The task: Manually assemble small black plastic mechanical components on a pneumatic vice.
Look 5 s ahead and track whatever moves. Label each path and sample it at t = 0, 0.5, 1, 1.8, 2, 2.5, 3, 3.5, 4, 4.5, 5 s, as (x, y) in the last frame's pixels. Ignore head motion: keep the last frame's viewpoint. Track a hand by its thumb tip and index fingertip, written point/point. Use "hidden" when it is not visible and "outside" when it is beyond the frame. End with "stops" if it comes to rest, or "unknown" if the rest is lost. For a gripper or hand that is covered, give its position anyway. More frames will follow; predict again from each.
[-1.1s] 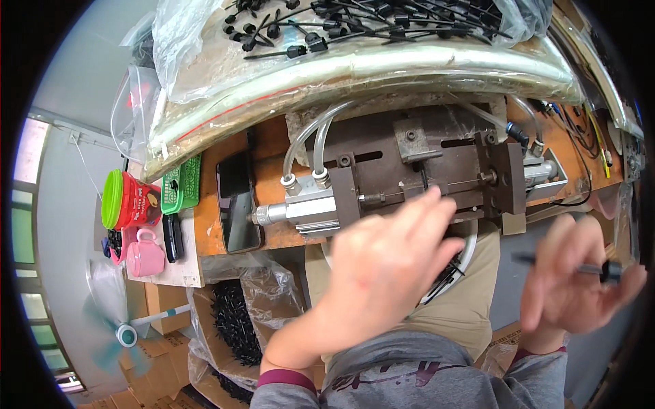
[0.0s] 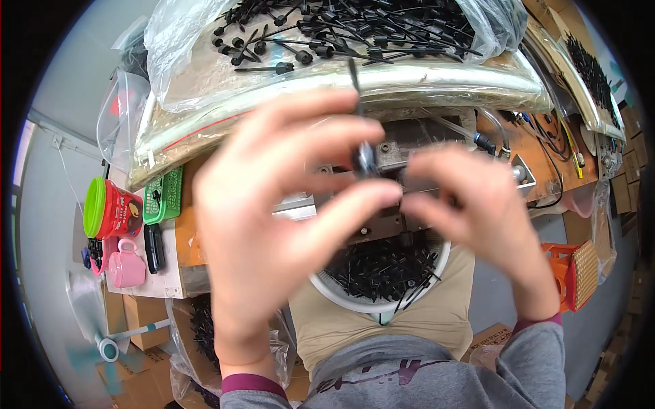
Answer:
black plastic stem with knob: (362, 138) (399, 194) (400, 184) (395, 195) (401, 189) (402, 209) hidden hidden hidden hidden hidden
bunch of black plastic stems: hidden hidden (447, 21) (482, 217) (512, 210) (465, 291) (518, 211) (488, 209) (511, 246) (463, 282) (486, 265)
black plastic stem with knob: hidden hidden hidden hidden hidden (445, 272) (399, 193) (404, 211) hidden hidden hidden
black plastic stem with knob: hidden hidden hidden hidden hidden hidden hidden (425, 275) (400, 198) (404, 215) hidden
black plastic stem with knob: hidden hidden hidden hidden hidden hidden hidden hidden hidden (445, 278) (399, 194)
left hand: (364, 184)/(368, 129) (406, 256)/(406, 238) (417, 251)/(415, 226) (402, 260)/(406, 237) (406, 251)/(409, 229) (431, 286)/(434, 243) (405, 254)/(405, 235) (432, 297)/(434, 253) (406, 255)/(406, 240) (441, 289)/(441, 256) (404, 255)/(406, 234)
right hand: (416, 202)/(424, 174) (405, 50)/(414, 33) (432, 33)/(437, 17) (455, 190)/(448, 164) (469, 209)/(463, 189) (454, 251)/(453, 229) (496, 206)/(475, 212) (481, 208)/(464, 228) (475, 210)/(471, 188) (446, 258)/(439, 221) (468, 226)/(463, 193)

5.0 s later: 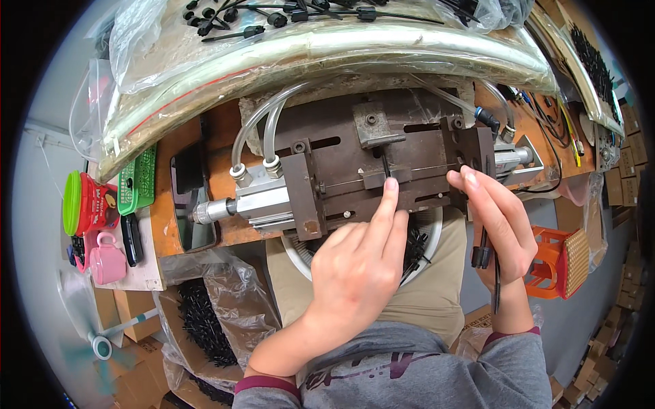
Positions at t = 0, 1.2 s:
bunch of black plastic stems: (486, 257) (492, 224)
right hand: (467, 211)/(463, 174) (511, 211)/(464, 205)

